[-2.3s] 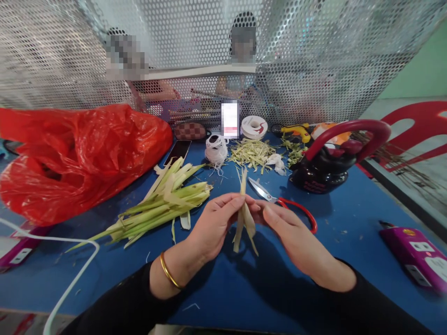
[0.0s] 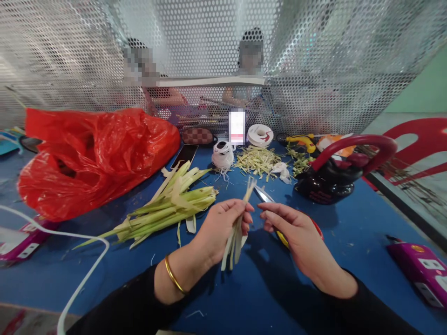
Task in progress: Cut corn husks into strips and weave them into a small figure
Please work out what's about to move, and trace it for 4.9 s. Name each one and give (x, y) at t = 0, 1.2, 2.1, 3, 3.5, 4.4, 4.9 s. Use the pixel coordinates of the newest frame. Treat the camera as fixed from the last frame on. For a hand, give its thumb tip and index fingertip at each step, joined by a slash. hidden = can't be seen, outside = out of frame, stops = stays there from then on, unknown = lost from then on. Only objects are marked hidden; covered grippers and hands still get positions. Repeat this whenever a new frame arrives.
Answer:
small bunch of corn husk strips: (238, 223) (223, 247) (222, 243) (192, 201) (194, 205) (188, 206) (191, 217)
spool of white string: (223, 155) (223, 155) (223, 155) (237, 159) (210, 179) (200, 175) (211, 184)
left hand: (248, 202)/(251, 210) (236, 228)/(238, 239) (234, 223)/(237, 234) (194, 185)/(198, 193) (197, 185)/(197, 190) (186, 181)/(183, 183) (194, 184)/(196, 187)
right hand: (262, 212)/(258, 207) (232, 180)/(230, 180) (226, 162)/(235, 147) (235, 143)/(238, 147) (196, 169)/(214, 168) (229, 185)/(237, 196) (231, 175)/(232, 179)

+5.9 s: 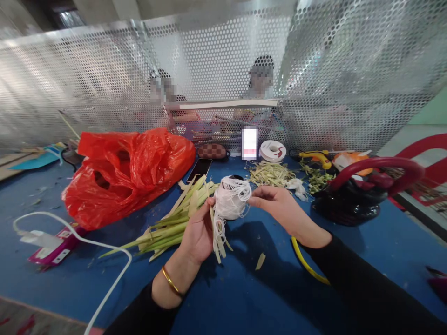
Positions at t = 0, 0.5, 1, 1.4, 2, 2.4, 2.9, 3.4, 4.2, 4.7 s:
small bunch of corn husk strips: (215, 231) (218, 228) (226, 223) (229, 224) (243, 222) (224, 218) (224, 218) (219, 212) (227, 227) (223, 222)
spool of white string: (231, 198) (233, 201) (238, 198) (236, 198) (248, 206) (255, 195) (274, 176) (268, 182) (242, 212) (239, 209)
left hand: (214, 199)/(212, 202) (218, 201)/(215, 205) (226, 207)/(226, 212) (235, 212)/(236, 221) (243, 221)/(251, 235) (226, 209)/(232, 212) (226, 205)/(230, 214) (219, 202)/(226, 210) (230, 210)/(232, 215) (222, 205)/(225, 206)
right hand: (246, 199)/(250, 203) (271, 174)/(275, 181) (243, 205)/(243, 206) (247, 202)/(248, 208) (248, 197)/(246, 189) (255, 185)/(254, 187) (278, 169)/(281, 168) (273, 173)/(273, 167) (238, 223)/(237, 214) (258, 224)/(246, 218)

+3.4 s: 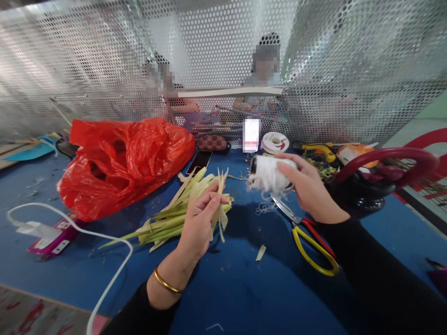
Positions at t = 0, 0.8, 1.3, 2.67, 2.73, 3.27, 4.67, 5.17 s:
small bunch of corn husk strips: (220, 204) (227, 219) (223, 214) (230, 210) (230, 210) (236, 213) (230, 209) (216, 208)
spool of white string: (271, 174) (243, 205) (240, 201) (244, 201) (244, 201) (251, 205) (248, 205) (235, 195)
left hand: (220, 194)/(227, 203) (231, 203)/(233, 207) (223, 198)/(225, 198) (232, 202)/(236, 205) (232, 203)/(237, 206) (242, 211)/(249, 215) (231, 200)/(235, 204) (212, 189)/(214, 190)
right hand: (276, 164)/(276, 158) (239, 216)/(238, 207) (259, 217)/(247, 210) (256, 193)/(261, 194) (256, 198)/(259, 196) (252, 194)/(257, 195) (305, 152)/(305, 144) (308, 153)/(312, 155)

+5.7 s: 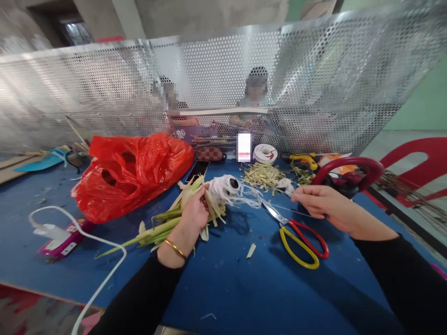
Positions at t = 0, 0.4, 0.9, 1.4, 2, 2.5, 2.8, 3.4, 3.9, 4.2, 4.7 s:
small bunch of corn husk strips: (211, 203) (225, 192) (238, 232) (222, 242) (221, 243) (219, 238) (220, 240) (218, 238) (217, 239) (213, 233) (196, 222)
spool of white string: (224, 190) (236, 183) (239, 189) stops
scissors with red and yellow handles: (290, 229) (290, 229) (290, 229) (289, 228) (320, 242) (262, 222) (260, 220) (274, 224) (280, 227) (284, 235) (254, 260)
left hand: (205, 188)/(208, 185) (222, 178)/(224, 177) (243, 203)/(246, 207) (223, 221)/(225, 223) (223, 219)/(222, 223) (220, 218)/(220, 222) (222, 219)/(221, 223) (221, 218)/(220, 223) (218, 216)/(217, 221) (212, 212)/(212, 217) (193, 207)/(196, 215)
right hand: (292, 194)/(297, 201) (329, 177)/(313, 171) (264, 239)/(250, 219) (308, 244)/(300, 228) (318, 250)/(305, 234) (264, 224)/(264, 231) (261, 217)/(260, 226) (275, 220)/(267, 225) (288, 219)/(269, 230) (310, 227)/(272, 239) (264, 259)/(239, 271)

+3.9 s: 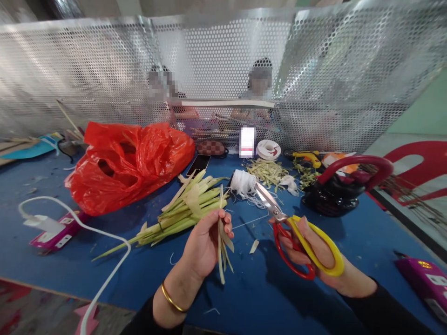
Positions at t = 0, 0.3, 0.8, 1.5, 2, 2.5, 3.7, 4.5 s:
small bunch of corn husk strips: (222, 234) (219, 229) (202, 217) (203, 222) (208, 213) (221, 210) (260, 238) (259, 233)
spool of white string: (243, 182) (243, 182) (243, 182) (243, 182) (243, 182) hidden (234, 156) (234, 156)
scissors with red and yellow handles: (287, 224) (293, 233) (263, 257) (245, 245) (299, 244) (301, 241) stops
left hand: (224, 211)/(222, 216) (217, 207)/(217, 212) (198, 202)/(201, 209) (199, 204)/(201, 211) (204, 195)/(205, 200) (218, 189)/(221, 190) (270, 213)/(271, 224) (271, 215)/(272, 226)
right hand: (296, 216)/(275, 226) (320, 225)/(278, 236) (273, 256)/(245, 267) (243, 240)/(230, 247) (312, 250)/(290, 235) unknown

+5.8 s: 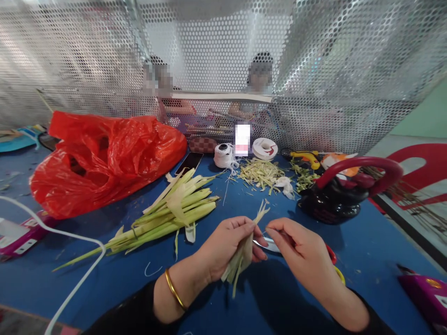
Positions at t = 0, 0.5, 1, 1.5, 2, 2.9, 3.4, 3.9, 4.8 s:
small bunch of corn husk strips: (244, 247) (245, 243) (260, 239) (273, 259) (246, 236) (270, 266) (252, 228) (255, 229) (266, 236)
left hand: (259, 223)/(260, 234) (261, 225)/(261, 235) (258, 240)/(263, 256) (269, 258)/(272, 275) (259, 224)/(261, 237) (278, 266)/(275, 287) (256, 225)/(259, 235) (256, 227)/(259, 233) (264, 237)/(266, 245)
right hand: (269, 229)/(266, 236) (273, 226)/(272, 234) (275, 234)/(272, 240) (265, 235)/(275, 247) (264, 229)/(273, 246) (279, 226)/(284, 240) (261, 231)/(268, 246) (264, 243)/(259, 251) (262, 235)/(266, 248)

